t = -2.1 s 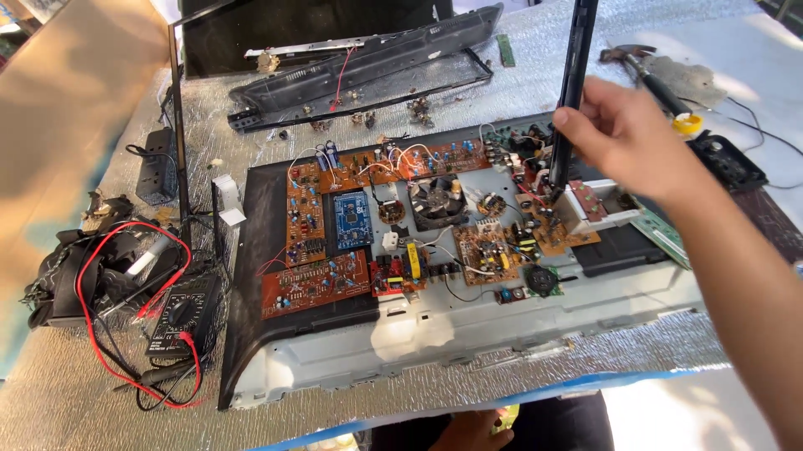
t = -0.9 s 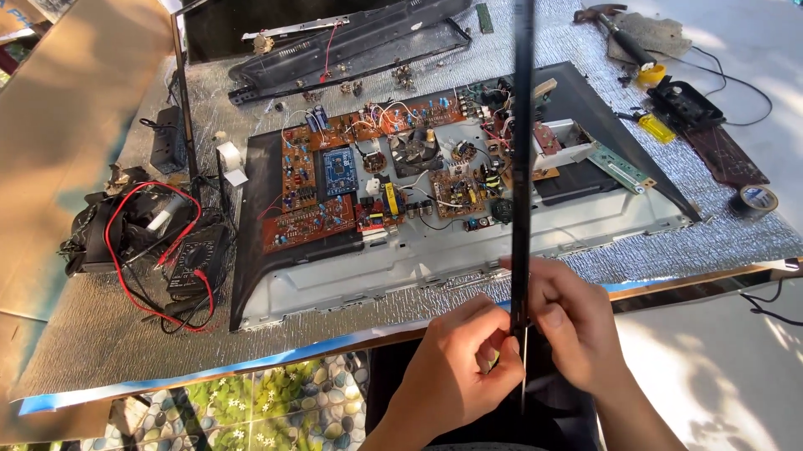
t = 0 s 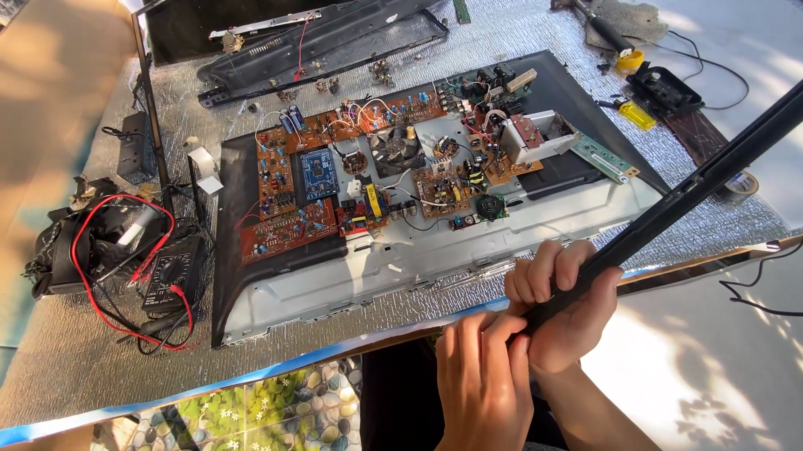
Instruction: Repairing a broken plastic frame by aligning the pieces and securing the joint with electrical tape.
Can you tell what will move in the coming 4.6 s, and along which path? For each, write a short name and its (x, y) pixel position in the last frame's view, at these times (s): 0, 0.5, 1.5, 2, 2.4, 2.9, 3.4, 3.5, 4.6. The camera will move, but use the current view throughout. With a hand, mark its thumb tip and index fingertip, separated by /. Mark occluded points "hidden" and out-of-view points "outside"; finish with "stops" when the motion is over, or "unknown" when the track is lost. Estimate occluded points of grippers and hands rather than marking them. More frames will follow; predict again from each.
long black plastic frame strip: (671, 207) (632, 146) (525, 141) (502, 135) (496, 143) (515, 149) (494, 163) (489, 168) (571, 163)
left hand: (517, 334)/(517, 323) (510, 318)/(510, 319) (484, 325)/(496, 322) (480, 327)/(505, 314) (477, 327)/(501, 318) (506, 346)/(502, 344) (493, 341)/(505, 327) (492, 339)/(503, 339) (513, 353)/(506, 359)
right hand: (612, 270)/(562, 289) (576, 247)/(543, 273) (736, 345)/(707, 313) unknown

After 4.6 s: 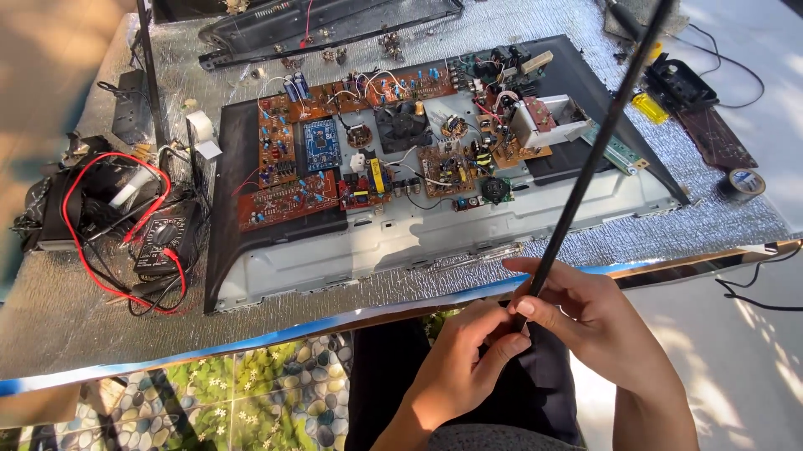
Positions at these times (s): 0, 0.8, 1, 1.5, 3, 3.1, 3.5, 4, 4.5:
long black plastic frame strip: (600, 144) (665, 151) (674, 149) (693, 211) (656, 281) (624, 293) (592, 332) (571, 341) (664, 323)
short black plastic frame strip: hidden hidden hidden hidden (591, 52) (501, 88) (411, 184) (380, 226) (182, 239)
left hand: (523, 334)/(514, 340) (548, 301)/(537, 305) (553, 303)/(543, 303) (560, 329)/(535, 338) (425, 334)/(454, 270) (385, 310)/(436, 251) (372, 268)/(420, 235) (362, 227)/(393, 262) (147, 228)/(207, 248)
right hand: (522, 304)/(506, 268) (560, 277)/(555, 261) (563, 277)/(560, 263) (638, 284)/(588, 246) (665, 289)/(633, 284) (615, 307)/(618, 289) (568, 350)/(578, 323) (542, 362)/(581, 346) (660, 331)/(673, 351)

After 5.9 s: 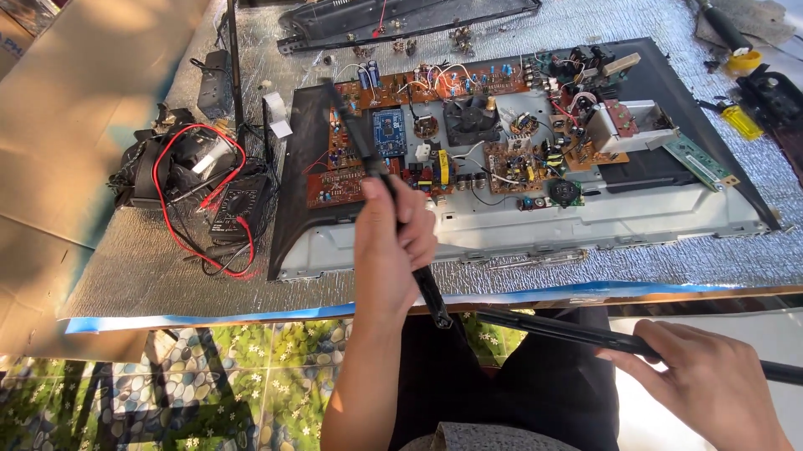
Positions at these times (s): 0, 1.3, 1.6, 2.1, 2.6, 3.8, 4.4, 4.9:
short black plastic frame strip: (386, 200) (440, 182) (448, 183) (448, 184) (456, 181) (455, 190) (457, 193) (467, 191)
left hand: (368, 184)/(405, 221) (435, 177)/(458, 220) (442, 178)/(463, 223) (444, 177)/(465, 223) (448, 178)/(469, 224) (452, 182)/(468, 227) (447, 174)/(474, 214) (458, 172)/(478, 214)
right hand: (612, 361)/(652, 359) (604, 365)/(643, 356) (605, 373)/(636, 358) (610, 371)/(650, 367) (610, 373)/(651, 368) (598, 370)/(636, 356) (580, 357)/(605, 341) (588, 362)/(610, 331)

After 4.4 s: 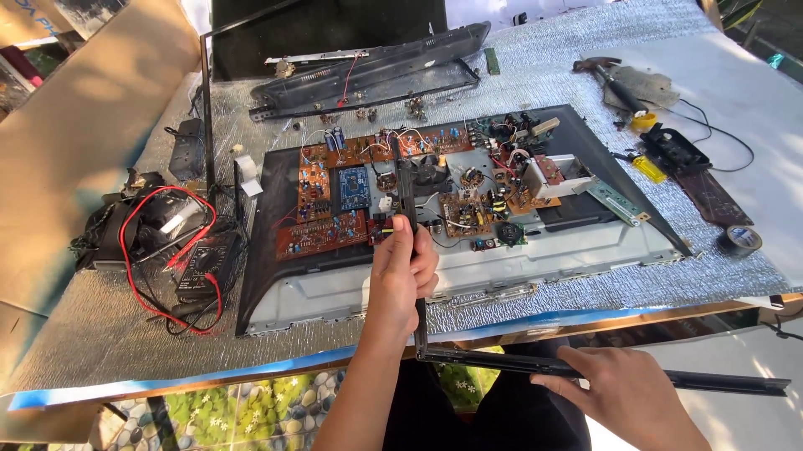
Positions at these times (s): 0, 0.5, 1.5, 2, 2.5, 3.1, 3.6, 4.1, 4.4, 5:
long black plastic frame strip: (602, 372) (597, 372) (583, 366) (585, 364) (593, 358) (564, 246) (558, 263) (566, 255) (580, 271) (580, 271)
short black plastic frame strip: (410, 238) (417, 236) (408, 224) (411, 222) (357, 220) (345, 232) (449, 216) (391, 134) (458, 85) (490, 85)
left hand: (401, 222)/(427, 255) (408, 220)/(429, 255) (398, 221)/(418, 255) (401, 222)/(420, 257) (344, 212)/(380, 237) (322, 222)/(355, 233) (430, 200)/(460, 204) (440, 149)/(446, 151) (473, 105)/(469, 99) (495, 106)/(488, 107)
right hand: (540, 386)/(561, 368) (548, 390)/(565, 358) (553, 384)/(578, 368) (552, 383)/(577, 369) (549, 371)/(567, 346) (556, 267)/(543, 279) (524, 286)/(521, 277) (561, 274)/(540, 261) (577, 293)/(560, 283) (579, 293)/(563, 285)

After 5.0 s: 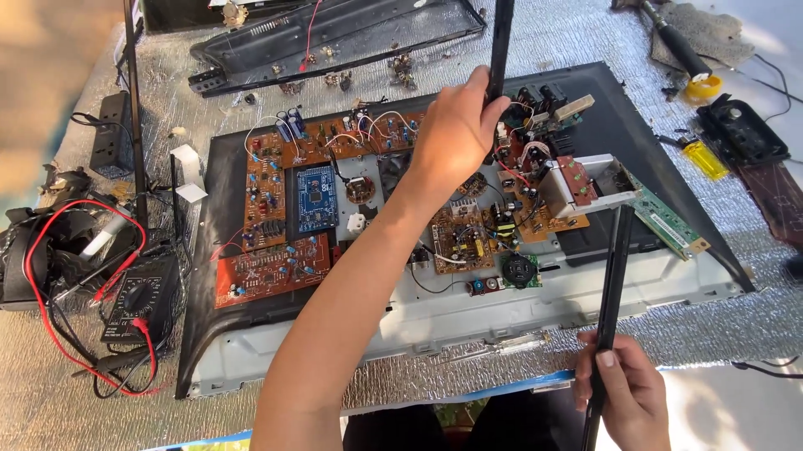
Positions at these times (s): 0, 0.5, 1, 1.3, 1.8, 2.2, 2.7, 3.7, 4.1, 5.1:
long black plastic frame strip: (607, 326) (585, 364) (472, 432) (465, 446) outside (475, 445) outside (498, 314) (491, 276) (494, 275)
short black plastic frame strip: (498, 63) (441, 158) (388, 377) (410, 414) outside outside outside outside outside (484, 446)
left hand: (504, 97)/(494, 95) (425, 213)/(446, 212) (365, 443)/(384, 410) outside/(390, 426) outside/(400, 450) outside outside outside outside outside
right hand: (603, 357)/(582, 341) (591, 365)/(574, 347) outside/(482, 422) outside/(470, 427) outside outside/(472, 445) outside outside outside (483, 431)/outside

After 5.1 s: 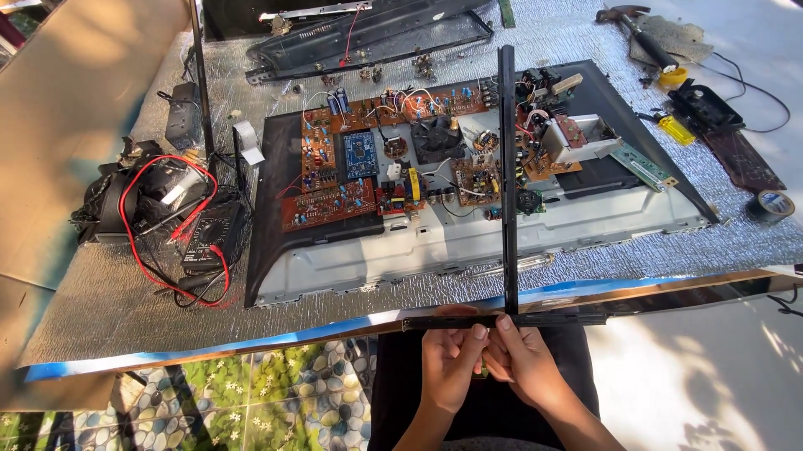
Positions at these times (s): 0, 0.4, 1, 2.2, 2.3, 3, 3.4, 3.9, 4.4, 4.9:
long black plastic frame strip: (508, 194) (495, 141) (377, 380) (465, 192) (471, 193) (472, 194) (498, 197) (505, 186) (513, 187) (499, 197)
short black plastic frame strip: (504, 321) (575, 300) (519, 343) (499, 321) (502, 322) (505, 330) (523, 326) (530, 323) (531, 323) (523, 330)
left hand: (482, 328)/(482, 322) (489, 358)/(491, 357) (511, 383)/(510, 389) (479, 319)/(484, 295) (479, 320)/(482, 301) (488, 327)/(492, 305) (502, 329)/(498, 312) (503, 333)/(484, 316) (504, 334)/(487, 322) (508, 332)/(509, 309)
right hand: (502, 318)/(513, 359) (521, 286)/(546, 309) (512, 318)/(524, 307) (524, 319)/(506, 373) (524, 322)/(494, 371) (512, 338)/(511, 368) (519, 330)/(512, 376) (524, 338)/(503, 338) (525, 334)/(504, 359) (515, 337)/(509, 384)

